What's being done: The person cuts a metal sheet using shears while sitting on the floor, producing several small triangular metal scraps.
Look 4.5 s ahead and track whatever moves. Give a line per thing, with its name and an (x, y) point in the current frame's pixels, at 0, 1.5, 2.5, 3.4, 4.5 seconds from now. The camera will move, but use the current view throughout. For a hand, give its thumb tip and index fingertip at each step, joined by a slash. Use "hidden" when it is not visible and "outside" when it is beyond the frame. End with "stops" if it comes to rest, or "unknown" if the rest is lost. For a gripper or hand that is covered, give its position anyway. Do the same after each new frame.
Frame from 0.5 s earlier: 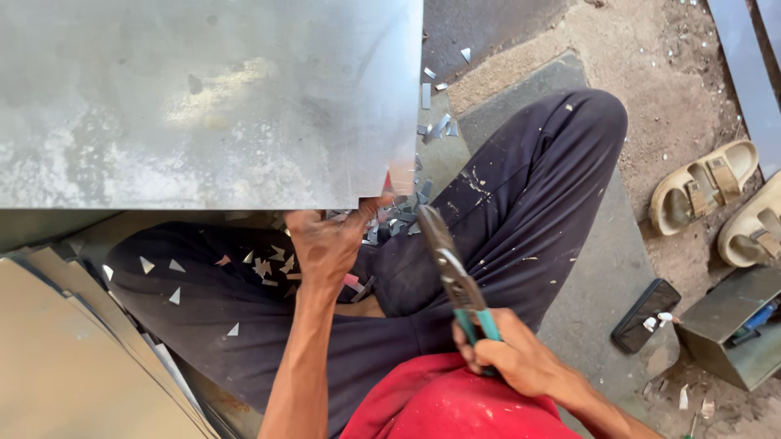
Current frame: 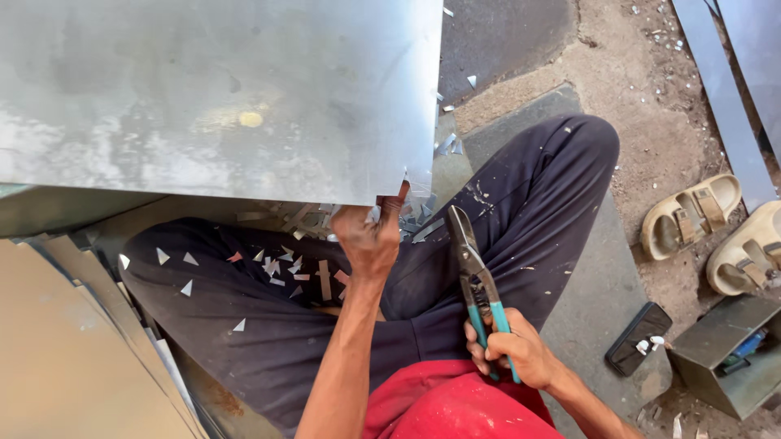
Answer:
large galvanized metal sheet: (226, 91) (195, 178) (110, 119) (131, 193) (197, 215)
metal shears with teal handles: (477, 284) (419, 299) (446, 275) (315, 296) (397, 279)
left hand: (399, 196)/(394, 184) (309, 291)/(292, 268) (315, 177)/(292, 147) (192, 315)/(184, 295) (321, 232)/(324, 222)
right hand: (493, 349)/(476, 340) (469, 358)/(440, 338) (485, 339)/(481, 337) (352, 339)/(334, 320) (410, 354)/(381, 308)

